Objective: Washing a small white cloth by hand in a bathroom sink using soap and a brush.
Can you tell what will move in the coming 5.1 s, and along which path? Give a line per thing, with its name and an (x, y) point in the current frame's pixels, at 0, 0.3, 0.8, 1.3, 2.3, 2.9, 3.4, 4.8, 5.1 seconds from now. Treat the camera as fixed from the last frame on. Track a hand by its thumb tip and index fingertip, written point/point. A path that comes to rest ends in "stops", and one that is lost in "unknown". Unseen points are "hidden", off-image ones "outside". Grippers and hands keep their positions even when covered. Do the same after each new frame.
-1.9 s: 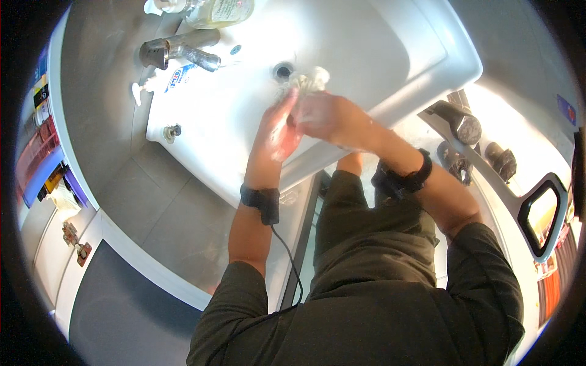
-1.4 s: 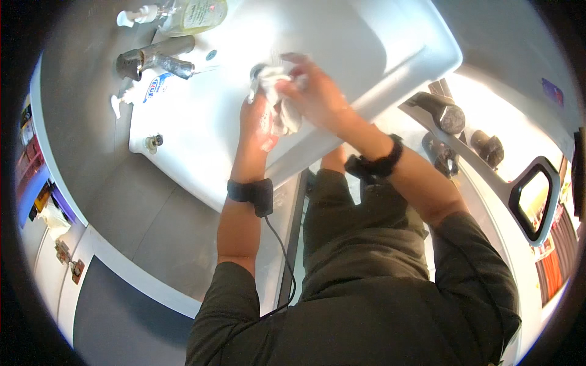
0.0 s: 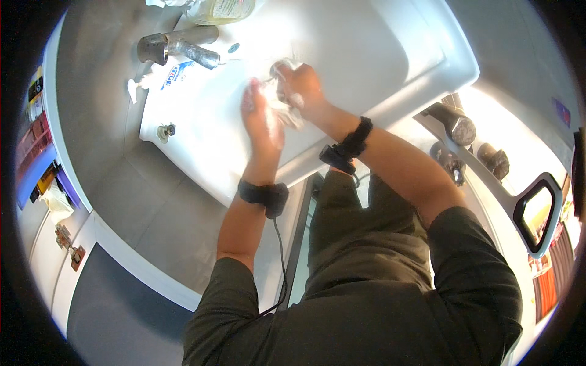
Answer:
small white cloth: (282, 96) (265, 80) (279, 100) (282, 99) (283, 87) (276, 85) (291, 94) hidden hidden
left hand: (256, 80)/(265, 76) (257, 85)/(252, 82) (249, 81)/(261, 84) (262, 82)/(269, 83) (275, 83)/(285, 86) (266, 73)/(261, 61) (296, 89)/(289, 80) (308, 77)/(292, 47) (304, 78)/(299, 54)
right hand: (275, 65)/(277, 76) (275, 78)/(277, 76) (267, 92)/(273, 97) (276, 72)/(276, 87) (275, 66)/(278, 78) (299, 57)/(278, 65) (298, 64)/(285, 72) (312, 66)/(292, 65) (315, 80)/(286, 70)

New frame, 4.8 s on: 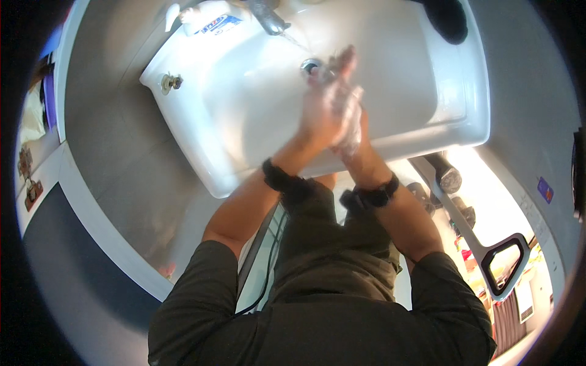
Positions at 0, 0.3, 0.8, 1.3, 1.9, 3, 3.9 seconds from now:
left hand: (353, 86)/(353, 52) (347, 85)/(353, 62) (339, 100)/(340, 71) (316, 78)/(330, 58) (313, 76)/(317, 63) (325, 67)/(329, 70) (318, 78)/(321, 63)
right hand: (356, 77)/(332, 68) (360, 92)/(334, 70) (367, 70)/(341, 51) (324, 81)/(318, 72) (315, 82)/(310, 78) (351, 72)/(339, 71) (329, 84)/(316, 72)

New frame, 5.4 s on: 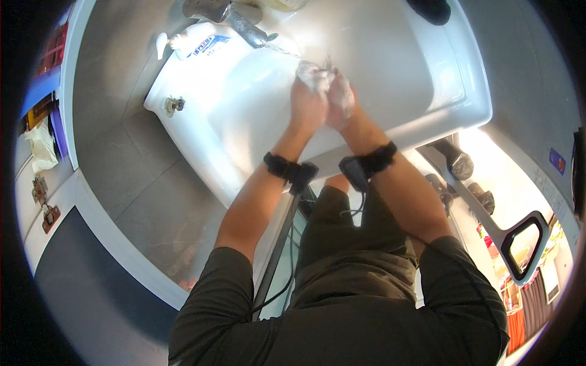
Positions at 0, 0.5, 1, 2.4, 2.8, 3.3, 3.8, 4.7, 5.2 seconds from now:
small white cloth: (317, 78) (317, 80) (314, 79) (308, 81) (319, 61) (277, 62) (269, 72) (301, 55) (308, 60)
left hand: (322, 75)/(325, 70) (328, 84)/(325, 70) (316, 74)/(312, 78) (295, 77)/(307, 67) (319, 55)/(319, 46) (280, 35)/(286, 39) (255, 57)/(255, 54) (308, 20)/(311, 30) (307, 55)/(315, 43)
right hand: (320, 77)/(307, 73) (328, 69)/(309, 69) (333, 73)/(318, 74) (323, 64)/(300, 72) (320, 43)/(301, 49) (288, 39)/(275, 44) (255, 63)/(257, 63) (319, 31)/(299, 42) (316, 23)/(292, 37)

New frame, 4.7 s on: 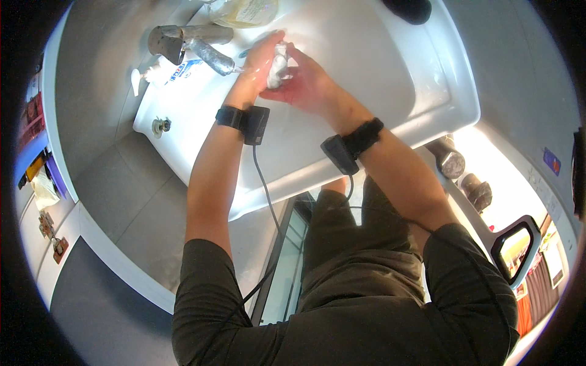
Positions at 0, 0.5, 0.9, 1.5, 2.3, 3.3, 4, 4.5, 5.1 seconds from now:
small white cloth: (279, 67) (285, 72) (249, 95) (247, 114) (269, 71) (273, 70) (262, 81) (282, 73) (251, 89)
left hand: (283, 29)/(288, 40) (283, 68)/(291, 55) (238, 75)/(246, 78) (226, 97)/(235, 95) (267, 61)/(266, 47) (262, 72)/(266, 54) (269, 59)/(270, 46) (281, 33)/(281, 43) (262, 84)/(251, 63)
right hand: (294, 41)/(275, 54) (292, 33)/(270, 48) (239, 72)/(236, 81) (245, 74)/(246, 74) (272, 74)/(276, 60) (271, 58)/(252, 72) (274, 59)/(255, 58) (289, 52)/(261, 60) (239, 52)/(233, 66)

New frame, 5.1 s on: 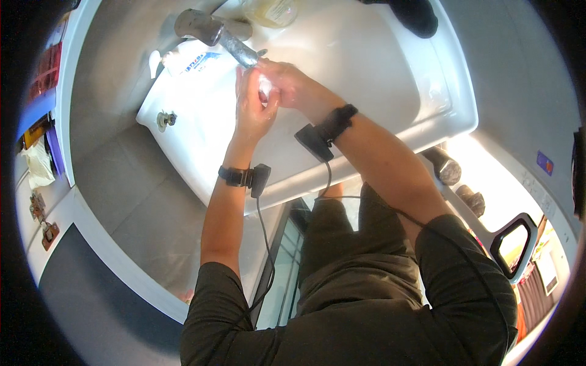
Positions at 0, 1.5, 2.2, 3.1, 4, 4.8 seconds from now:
small white cloth: (265, 88) (274, 70) (283, 72) (275, 75) (287, 71) (294, 63)
left hand: (275, 85)/(267, 64) (289, 64)/(284, 51) (282, 53)/(288, 48) (268, 67)/(269, 63) (288, 69)/(279, 57) (293, 43)/(290, 49)
right hand: (257, 51)/(248, 64) (293, 50)/(270, 64) (310, 59)/(297, 63) (285, 58)/(284, 62) (288, 44)/(270, 59) (297, 45)/(266, 59)

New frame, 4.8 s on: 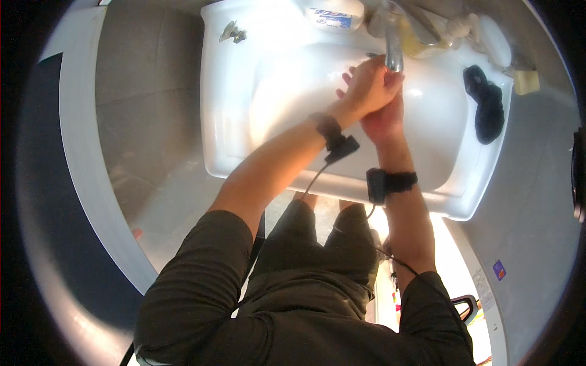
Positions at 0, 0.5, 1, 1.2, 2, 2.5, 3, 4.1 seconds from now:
small white cloth: (388, 84) (396, 84) hidden hidden hidden hidden (373, 83) (363, 86)
left hand: (401, 70)/(393, 71) (401, 85)/(395, 78) (391, 71)/(382, 72) (408, 82)/(406, 75) (385, 69)/(381, 62) (390, 67)/(387, 64) (366, 85)/(371, 66) (337, 81)/(336, 74)
right hand: (401, 74)/(367, 61) (414, 66)/(383, 58) (393, 68)/(372, 60) (405, 65)/(368, 56) (386, 63)/(359, 57) (398, 61)/(364, 53) (387, 60)/(366, 59) (365, 63)/(361, 61)

